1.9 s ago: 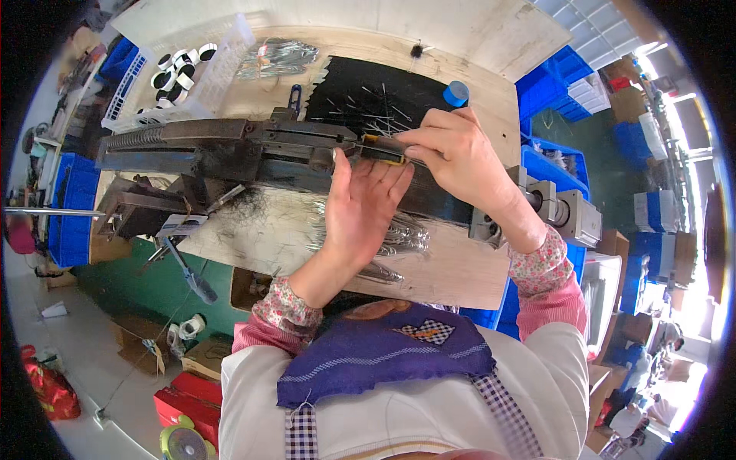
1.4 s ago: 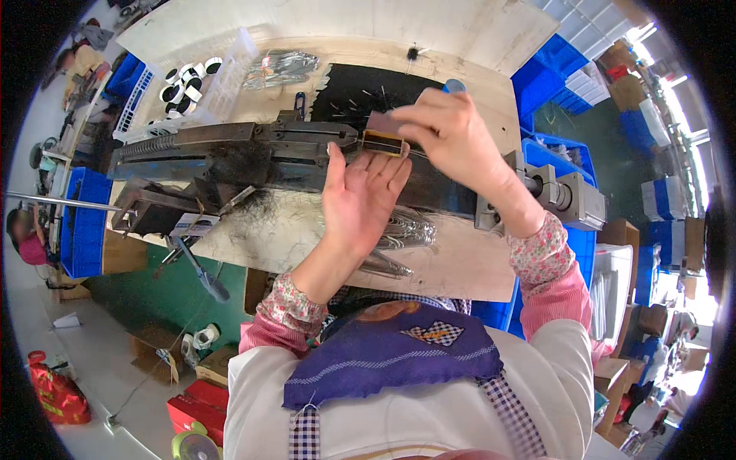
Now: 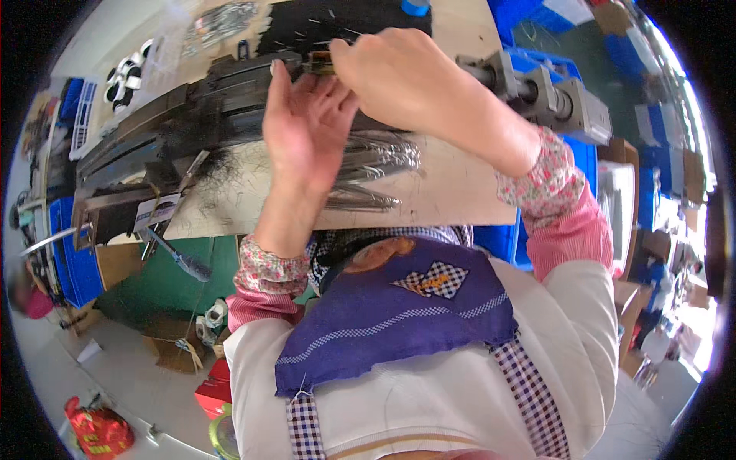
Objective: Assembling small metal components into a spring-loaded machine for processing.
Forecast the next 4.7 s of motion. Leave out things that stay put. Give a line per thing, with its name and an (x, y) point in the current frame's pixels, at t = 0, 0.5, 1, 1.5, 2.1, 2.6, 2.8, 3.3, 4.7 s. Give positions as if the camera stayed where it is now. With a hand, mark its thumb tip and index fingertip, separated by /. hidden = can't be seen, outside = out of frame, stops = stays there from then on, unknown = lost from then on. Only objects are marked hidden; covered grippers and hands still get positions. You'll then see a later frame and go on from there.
small yellow bristle holder: (322, 62) (377, 97) (371, 107) (371, 107) (371, 107) (371, 107) (371, 107) (371, 107) (393, 120)
flat grey metal plate: hidden hidden (374, 189) (444, 153) (424, 126) (401, 98) (357, 25) (364, 58) hidden
silver clamp lever: hidden (322, 139) (322, 139) (322, 139) (322, 139) (222, 130) stops
blue-handled cutter lever: (192, 268) (192, 268) (164, 306) (182, 270) (190, 272) stops
looped metal brush wire: (370, 67) (370, 67) (370, 67) (370, 67) (370, 67) (347, 82) hidden hidden hidden
looped metal brush wire: hidden hidden hidden (394, 161) (318, 178) (347, 160) (359, 153) (339, 58) (356, 65)
left hand: (276, 63)/(330, 59) (362, 106)/(373, 97) (168, 292)/(141, 303) (192, 252)/(157, 267) (346, 176)/(348, 176) (185, 165)/(195, 157) (345, 169)/(348, 168) (321, 78)/(327, 69) (191, 181)/(205, 176)
right hand: (359, 80)/(363, 70) (398, 190)/(390, 180) (383, 187)/(382, 177) (435, 158)/(437, 148) (462, 53)/(444, 37) (412, 84)/(392, 74) (372, 35)/(363, 20) (361, 63)/(357, 53) (401, 108)/(413, 102)

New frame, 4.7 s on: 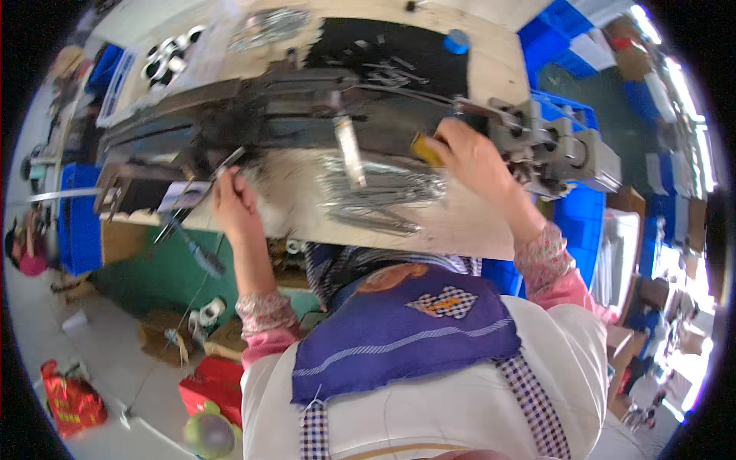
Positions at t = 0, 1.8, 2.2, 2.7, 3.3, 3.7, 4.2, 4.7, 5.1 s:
small yellow bristle holder: (428, 149) (388, 94) (390, 93) (390, 91) (389, 89) (379, 83) (425, 126) stops
flat grey metal plate: hidden (382, 80) (384, 83) (384, 80) (411, 56) (461, 83) (527, 131) (572, 177) (595, 180)
blue-handled cutter lever: (208, 261) (208, 261) (208, 261) (208, 261) (208, 261) (208, 261) (208, 261) (166, 280) (185, 258)
looped metal brush wire: hidden hidden hidden hidden hidden hidden hidden (482, 165) (505, 168)
left hand: (222, 170)/(236, 168) (333, 93)/(403, 84) (329, 94)/(394, 87) (326, 90)/(397, 83) (323, 92)/(388, 88) (327, 77)/(376, 92) (403, 124)/(412, 122) (165, 270)/(134, 272) (196, 246)/(156, 256)
right hand: (436, 140)/(448, 135) (418, 86)/(400, 67) (408, 87)/(397, 77) (409, 84)/(395, 76) (429, 82)/(419, 60) (413, 102)/(397, 76) (433, 217)/(430, 209) (550, 160)/(545, 158) (580, 167)/(569, 167)

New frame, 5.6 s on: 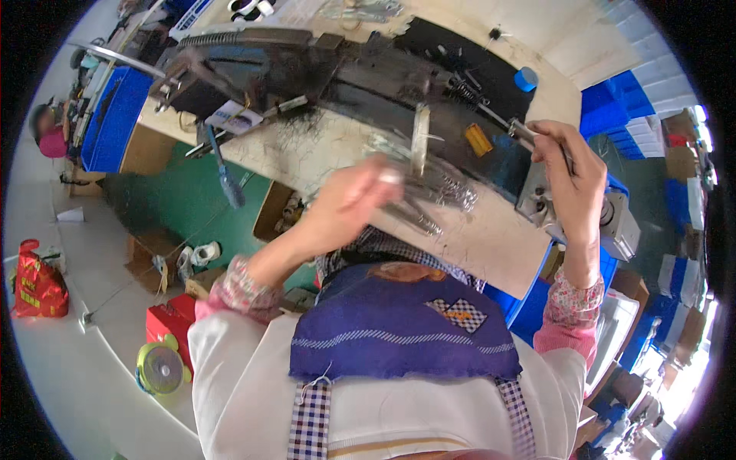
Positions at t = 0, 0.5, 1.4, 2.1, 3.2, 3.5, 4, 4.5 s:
small yellow bristle holder: (478, 139) (478, 139) (478, 139) (478, 139) (537, 212) (491, 92) (463, 94) (457, 93)
flat grey metal plate: (567, 158) (486, 123) (483, 107) (432, 87) (557, 206) (532, 149) (480, 69) (466, 76)
silver clamp lever: (420, 138) (432, 105) (326, 90) (398, 134) (427, 115) stops
looped metal brush wire: (483, 107) (473, 94) hidden hidden hidden hidden hidden hidden
looped metal brush wire: (510, 149) (451, 70) (476, 84) hidden (488, 108) stops
left hand: (392, 180)/(391, 188) (451, 126)/(460, 135) (451, 98)/(453, 92) (423, 141)/(416, 132) (499, 126)/(495, 144) (458, 98)/(464, 113) (453, 84)/(482, 107) (406, 76)/(467, 93)
right hand: (536, 139)/(535, 128) (502, 129)/(492, 110) (484, 112)/(484, 100) (436, 94)/(437, 85) (540, 195)/(549, 200) (506, 90)/(497, 77) (470, 89)/(458, 86) (484, 88)/(475, 75)

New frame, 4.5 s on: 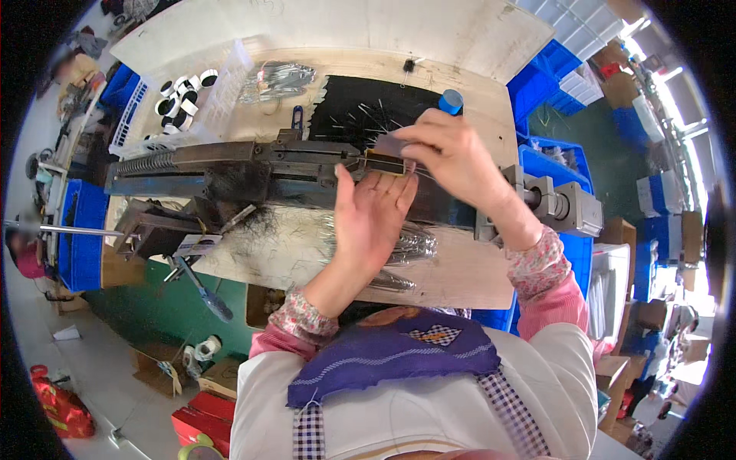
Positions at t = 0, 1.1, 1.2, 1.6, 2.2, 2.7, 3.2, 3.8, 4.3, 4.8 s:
small yellow bristle holder: (388, 162) (376, 158) (379, 159) (404, 178) (404, 189) stops
flat grey metal plate: (391, 145) hidden hidden (429, 255) (425, 269) (561, 238) (425, 166) (415, 183) (409, 175) (378, 143)
silver clamp lever: (363, 220) (363, 220) (363, 220) (363, 220) (363, 220) (363, 220) (363, 220) (324, 202) (318, 205) (342, 207)
blue-handled cutter lever: (216, 305) (216, 305) (216, 305) (216, 305) (166, 322) (218, 304) stops
looped metal brush wire: (421, 170) (421, 170) (421, 170) (421, 170) (421, 170) (421, 170) (405, 160) (398, 166) (400, 158) hidden
looped metal brush wire: hidden hidden hidden hidden hidden (472, 254) (382, 203) hidden hidden (363, 216)
left hand: (337, 164)/(397, 156) (325, 164)/(378, 164) (330, 162)/(381, 167) (384, 178)/(400, 176) (174, 315)/(141, 319) (453, 295)/(437, 224) (402, 220)/(415, 237) (352, 279)/(338, 276) (309, 287)/(304, 281) (361, 243)/(364, 235)
right hand: (411, 151)/(399, 140) (410, 181)/(411, 163) (410, 187)/(412, 173) (439, 255)/(434, 244) (427, 274)/(424, 261) (533, 227)/(531, 223) (439, 170)/(430, 158) (436, 186)/(433, 177) (428, 179)/(428, 173) (403, 150)/(397, 145)

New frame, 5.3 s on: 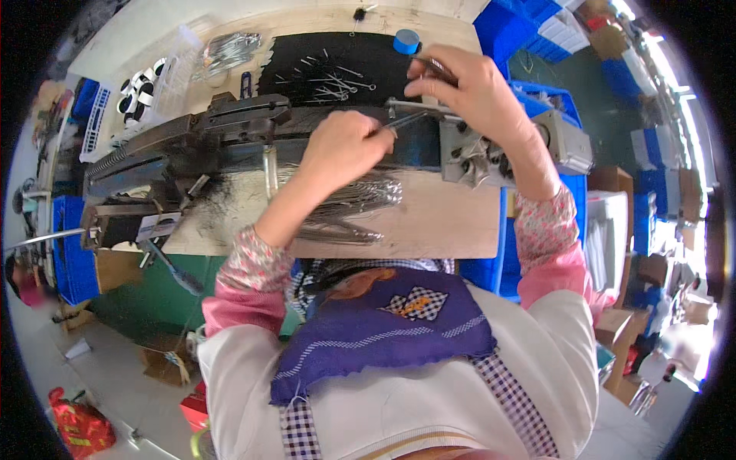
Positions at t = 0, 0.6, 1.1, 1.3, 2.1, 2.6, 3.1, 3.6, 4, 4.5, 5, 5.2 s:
small yellow bristle holder: (356, 134) (356, 134) (356, 134) (355, 132) (390, 94) (415, 69) (342, 101) (329, 108) (331, 110) (330, 101) (328, 102) (332, 106)
flat grey metal plate: (437, 70) (316, 94) (312, 103) (360, 172) hidden hidden (348, 68) (336, 86) (326, 99) (330, 95) (331, 92) (332, 82)
silver clamp lever: (271, 172) (271, 172) (289, 165) (290, 172) stops
looped metal brush wire: (403, 120) (295, 100) (335, 105) (352, 108) stops
left hand: (388, 135)/(376, 142) (295, 156)/(305, 150) (323, 164)/(308, 161) (209, 200)/(230, 204) (378, 111)/(385, 131) (333, 104)/(348, 117) (323, 106)/(340, 120) (274, 114)/(340, 95) (271, 122)/(330, 102) (267, 107)/(331, 94) (269, 113)/(327, 98) (272, 116)/(329, 100)
right hand: (414, 90)/(419, 74) (310, 103)/(306, 91) (311, 110)/(308, 100) (361, 164)/(348, 148) (388, 156)/(390, 144) (421, 60)/(412, 48) (342, 90)/(340, 91) (363, 98)/(334, 80) (344, 96)/(340, 92) (354, 94)/(349, 89) (351, 87)/(346, 82) (355, 82)/(349, 76)

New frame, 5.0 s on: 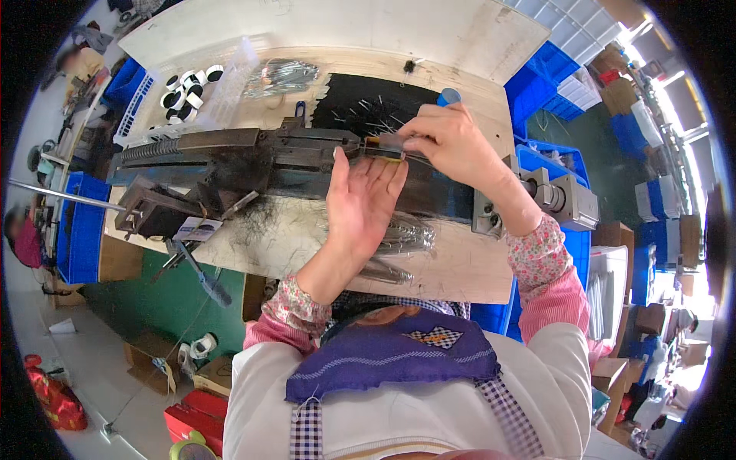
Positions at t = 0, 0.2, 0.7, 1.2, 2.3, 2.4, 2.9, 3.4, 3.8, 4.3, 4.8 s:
small yellow bristle holder: (384, 149) (387, 154) (381, 157) (405, 181) (402, 185) (402, 185) (402, 185) (402, 185) (402, 185) (402, 185) (409, 176)
flat grey metal plate: (393, 143) (397, 134) hidden hidden (507, 212) (490, 171) (429, 174) (450, 113) (404, 147) (366, 147) hidden
looped metal brush wire: (414, 161) (414, 161) (414, 161) (414, 161) (414, 161) (414, 161) (395, 159) hidden hidden hidden hidden
looped metal brush wire: hidden hidden hidden hidden (455, 223) (452, 215) (439, 191) (429, 172) (363, 139) (391, 145) (416, 151)
left hand: (337, 149)/(387, 147) (339, 153)/(389, 149) (353, 154)/(384, 156) (402, 211)/(400, 184) (415, 273)/(408, 238) (354, 247)/(360, 241) (314, 175)/(337, 172) (433, 187)/(430, 191) (347, 146)/(350, 139) (365, 200)/(362, 199) (234, 202)/(256, 208)
right hand: (412, 141)/(407, 136) (417, 138)/(413, 132) (410, 174)/(411, 157) (415, 269)/(410, 260) (470, 203)/(465, 196) (463, 168)/(456, 156) (443, 171)/(423, 157) (447, 125)/(442, 113) (393, 151)/(387, 140) (364, 157)/(365, 146) (411, 171)/(423, 165)

